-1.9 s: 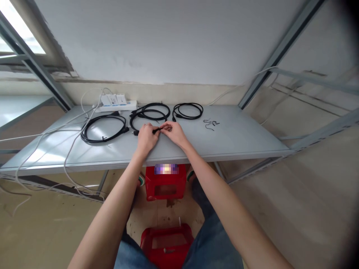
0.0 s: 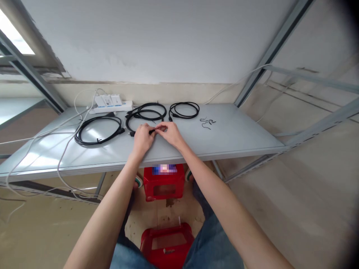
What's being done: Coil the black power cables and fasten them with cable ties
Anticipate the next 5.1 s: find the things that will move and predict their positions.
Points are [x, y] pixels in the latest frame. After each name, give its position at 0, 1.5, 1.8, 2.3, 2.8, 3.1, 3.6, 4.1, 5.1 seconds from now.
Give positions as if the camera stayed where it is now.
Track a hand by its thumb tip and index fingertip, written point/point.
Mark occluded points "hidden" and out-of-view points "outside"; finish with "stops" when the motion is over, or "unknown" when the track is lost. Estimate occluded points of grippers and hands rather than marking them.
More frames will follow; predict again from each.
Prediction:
black twist tie: hidden hidden hidden hidden hidden hidden hidden [156, 127] [188, 117]
right hand: [156, 131]/[154, 130] [158, 130]/[154, 130] [159, 129]/[154, 130] [160, 129]/[156, 132] [155, 129]/[156, 130] [155, 129]/[158, 128] [159, 129]/[159, 129] [157, 130]/[157, 123] [189, 119]/[188, 118]

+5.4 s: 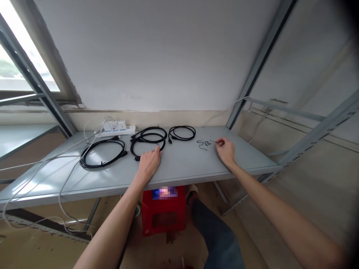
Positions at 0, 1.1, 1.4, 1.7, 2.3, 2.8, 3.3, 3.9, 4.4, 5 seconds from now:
coiled black power cable: [148, 145] [174, 118] [180, 126] [182, 132] stops
left hand: [160, 152]/[158, 152] [186, 128]/[182, 128] [191, 132]/[188, 131] [194, 135]/[190, 136] [163, 132]/[163, 129] [151, 144]/[151, 146] [153, 146]/[154, 150] [150, 147]/[153, 151] stops
right hand: [217, 143]/[216, 142] [219, 147]/[215, 143] [219, 148]/[214, 145] [219, 146]/[214, 145] [218, 147]/[214, 147] [219, 147]/[214, 146] [172, 151]/[166, 149] [155, 147]/[157, 152] [155, 151]/[156, 151] [158, 148]/[156, 150]

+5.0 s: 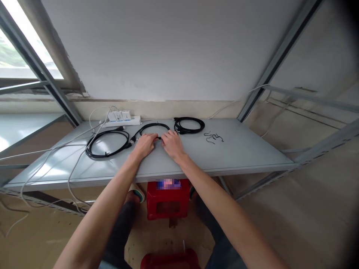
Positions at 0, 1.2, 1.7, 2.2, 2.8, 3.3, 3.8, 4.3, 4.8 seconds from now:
left hand: [154, 139]/[157, 143] [156, 140]/[158, 142] [156, 139]/[158, 142] [158, 142]/[161, 139] [158, 142]/[162, 136] [159, 141]/[161, 136] [159, 141]/[161, 139] stops

